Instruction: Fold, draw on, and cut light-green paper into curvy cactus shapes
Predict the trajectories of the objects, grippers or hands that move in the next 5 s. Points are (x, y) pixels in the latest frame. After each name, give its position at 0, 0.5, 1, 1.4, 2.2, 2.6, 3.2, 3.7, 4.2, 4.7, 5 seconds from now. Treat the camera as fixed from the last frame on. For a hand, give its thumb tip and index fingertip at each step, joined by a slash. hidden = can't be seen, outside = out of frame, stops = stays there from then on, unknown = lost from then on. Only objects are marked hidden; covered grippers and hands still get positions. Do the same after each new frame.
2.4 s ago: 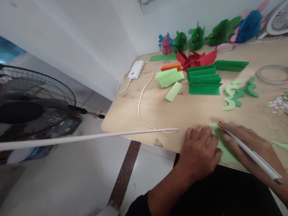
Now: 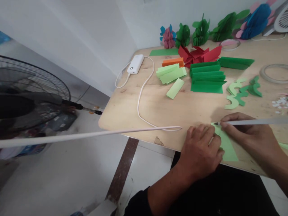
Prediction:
white pen: (253, 122) (249, 120) (250, 121) (252, 124) (260, 128) (265, 132) (270, 138) (273, 143) (273, 145) stops
left hand: (222, 149)/(216, 140) (222, 149)/(216, 140) (221, 149)/(216, 139) (222, 149)/(216, 139) (221, 149)/(220, 137) stops
right hand: (218, 122)/(222, 123) (217, 122)/(219, 124) (216, 122)/(219, 124) (218, 123)/(220, 125) (226, 126)/(227, 127) (228, 129)/(230, 129) (232, 133)/(233, 133) (235, 136)/(235, 135) (235, 139)/(236, 138) stops

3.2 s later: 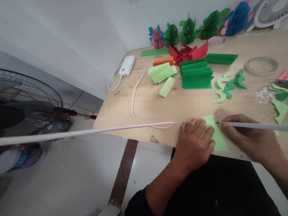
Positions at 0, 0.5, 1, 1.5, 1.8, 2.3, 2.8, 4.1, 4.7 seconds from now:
white pen: (254, 125) (257, 129) (257, 132) (256, 133) (257, 134) (257, 134) (258, 135) (258, 138) (257, 139)
right hand: (221, 124)/(223, 124) (224, 127)/(225, 126) (224, 129)/(226, 129) (224, 130)/(226, 130) (223, 130)/(225, 130) (224, 131)/(226, 129) (223, 130)/(226, 129) (224, 132)/(226, 132) (222, 134)/(224, 135)

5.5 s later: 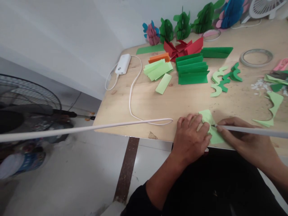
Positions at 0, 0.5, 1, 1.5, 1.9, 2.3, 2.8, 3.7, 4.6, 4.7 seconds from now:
white pen: (252, 130) (252, 131) (252, 132) (252, 134) (252, 136) (253, 136) (253, 137) (252, 140) (255, 140) (256, 140)
right hand: (217, 127)/(219, 128) (218, 128)/(221, 129) (218, 128)/(222, 130) (220, 129)/(222, 131) (221, 131)/(224, 131) (221, 132)/(225, 132) (222, 132)/(226, 132) (223, 134)/(225, 133) stops

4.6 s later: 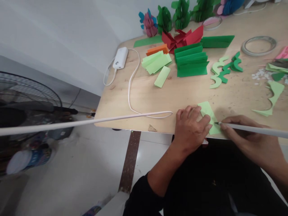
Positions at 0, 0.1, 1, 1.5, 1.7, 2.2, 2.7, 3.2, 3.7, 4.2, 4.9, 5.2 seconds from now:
white pen: (253, 129) (254, 129) (254, 131) (253, 134) (253, 135) (253, 135) (252, 136) (253, 139) (254, 141) (255, 142) stops
right hand: (222, 125)/(225, 125) (221, 124)/(224, 125) (221, 126)/(223, 126) (221, 129)/(222, 129) (221, 129)/(222, 130) (220, 130)/(222, 130) (220, 130)/(221, 131) (221, 133)/(222, 133) (220, 134)/(221, 135) (220, 136)/(220, 136) (220, 134)/(220, 135) (218, 137)/(218, 137)

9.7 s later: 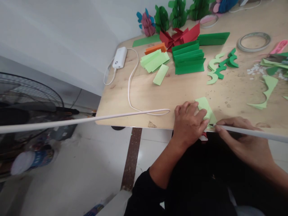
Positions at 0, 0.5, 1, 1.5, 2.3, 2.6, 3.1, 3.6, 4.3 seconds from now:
white pen: (250, 133) (251, 131) (256, 131) (242, 139) (249, 110) (248, 109) (247, 110) (247, 110) (249, 111)
right hand: (216, 126)/(218, 127) (217, 124)/(219, 126) (224, 121)/(221, 118) (218, 125)/(211, 114) (217, 107)/(216, 106) (216, 106)/(215, 107) (217, 107)/(215, 108) (215, 107)/(215, 107) (220, 106)/(218, 106)

